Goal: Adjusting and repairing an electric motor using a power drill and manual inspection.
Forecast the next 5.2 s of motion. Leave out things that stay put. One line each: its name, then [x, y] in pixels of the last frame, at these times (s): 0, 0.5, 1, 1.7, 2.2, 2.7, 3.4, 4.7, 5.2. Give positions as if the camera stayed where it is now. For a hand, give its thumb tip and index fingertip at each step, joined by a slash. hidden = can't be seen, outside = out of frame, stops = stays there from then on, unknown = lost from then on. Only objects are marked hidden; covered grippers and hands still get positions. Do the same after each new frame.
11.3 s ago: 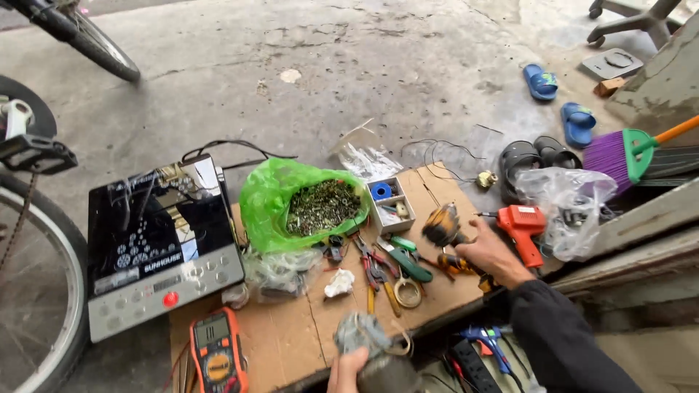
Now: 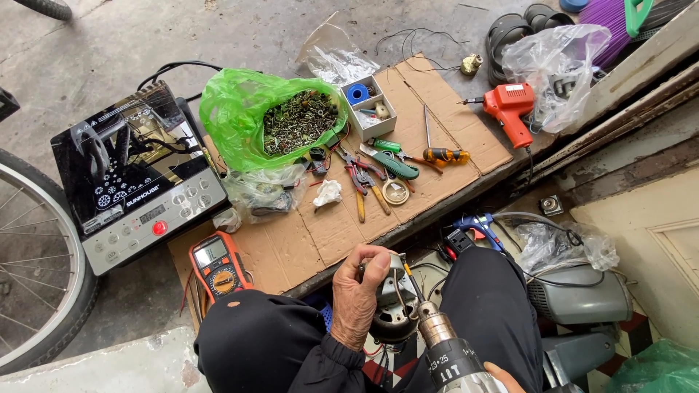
orange and black cordless drill: hidden hidden hidden [415, 139] [436, 148] stops
grey metal electric motor: [394, 306] [400, 307] [389, 299] [380, 275] [405, 272] [464, 291] [459, 299] [443, 293] [452, 297]
left hand: [385, 260]/[391, 260] [387, 261]/[393, 260] [333, 251]/[359, 250] [326, 246]/[354, 244] [335, 242]/[373, 233] [390, 293]/[397, 255] [391, 292]/[398, 253] [411, 297]/[398, 265] [413, 291]/[399, 269]

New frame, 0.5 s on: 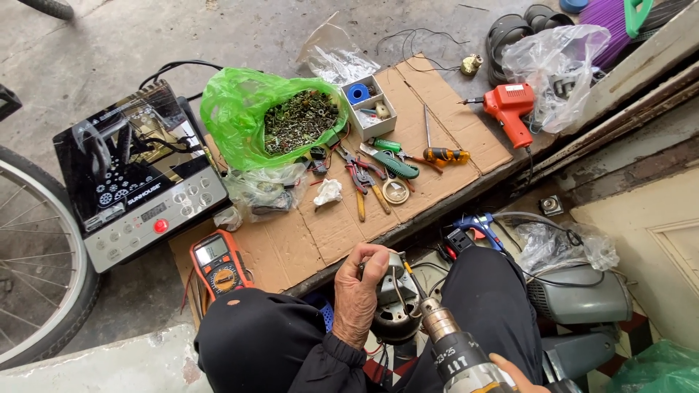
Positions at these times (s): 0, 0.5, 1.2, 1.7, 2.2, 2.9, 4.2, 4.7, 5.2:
orange and black cordless drill: hidden hidden [412, 140] [433, 149] stops
grey metal electric motor: [395, 306] [385, 298] [377, 274] [401, 271] [458, 289] [454, 297] [438, 291] [446, 295] [450, 294]
left hand: [382, 259]/[389, 259] [330, 250]/[356, 249] [323, 246]/[351, 244] [331, 241]/[369, 232] [384, 290]/[392, 254] [385, 290]/[393, 251] [405, 295]/[392, 263] [408, 289]/[394, 267] [402, 289]/[393, 271]

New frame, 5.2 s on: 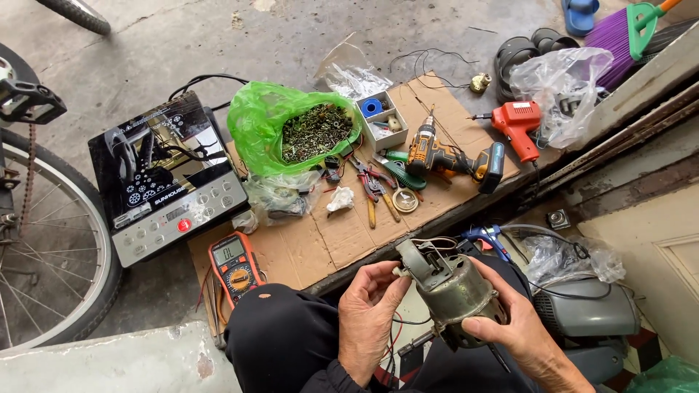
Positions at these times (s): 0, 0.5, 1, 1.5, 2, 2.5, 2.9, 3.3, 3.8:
grey metal electric motor: [453, 293] [452, 295] [465, 296] [464, 297] [462, 297] [461, 297] [460, 297] [461, 299] [462, 306]
left hand: [407, 286]/[399, 269] [402, 285]/[397, 268] [394, 287]/[408, 261] [394, 286]/[407, 262] [391, 287]/[403, 268] stops
right hand: [468, 327]/[464, 262] [469, 328]/[464, 263] [486, 329]/[469, 262] [485, 329]/[469, 262] [481, 336]/[469, 262] [477, 335]/[468, 263] [474, 338]/[468, 262] [475, 343]/[472, 262] [487, 325]/[467, 276]

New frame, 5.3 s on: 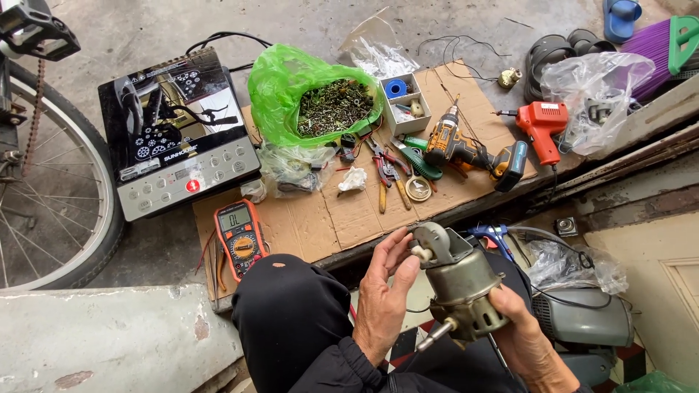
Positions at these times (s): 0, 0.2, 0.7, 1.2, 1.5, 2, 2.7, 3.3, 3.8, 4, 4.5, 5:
grey metal electric motor: [461, 282] [464, 284] [457, 286] [450, 288] [446, 288] [447, 286] [447, 286] [452, 287] [413, 248] [364, 222] [329, 215] [326, 212]
left hand: [412, 265]/[406, 232] [418, 263]/[405, 231] [403, 278]/[408, 233] [411, 272]/[409, 247] [407, 271]/[409, 249] [383, 263]/[408, 251] [380, 268]/[404, 249] [381, 267]/[404, 256] [358, 274]/[349, 254] [358, 288]/[338, 270] [382, 299]/[357, 279] [377, 294]/[358, 274]
right hand: [498, 294]/[463, 277] [488, 306]/[469, 261] [455, 334]/[486, 253] [449, 328]/[482, 257] [444, 329]/[478, 255] [447, 329]/[474, 252] [452, 333]/[479, 248] [462, 319]/[469, 246] [426, 261]/[422, 214] [375, 231]/[370, 198] [337, 215]/[337, 201] [341, 208]/[340, 184]

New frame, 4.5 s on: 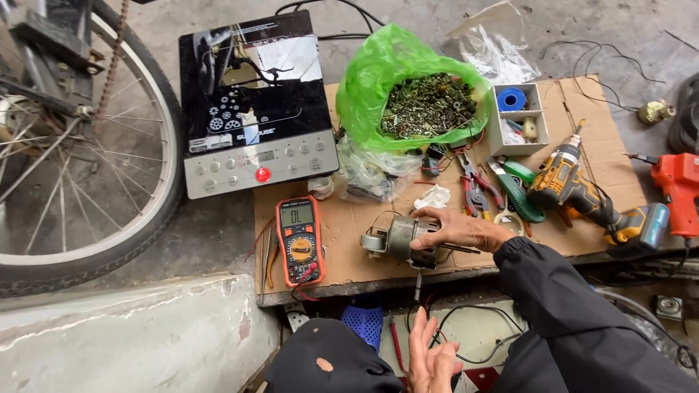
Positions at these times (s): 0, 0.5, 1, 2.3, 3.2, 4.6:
left hand: [446, 353]/[418, 315] [447, 351]/[423, 314] [296, 298]/[254, 249] [403, 294]/[401, 290] [394, 295]/[394, 266] [433, 198]/[435, 195]
right hand: [417, 244]/[414, 220] [426, 240]/[426, 206] [562, 346]/[601, 321] outside/[591, 388] outside outside

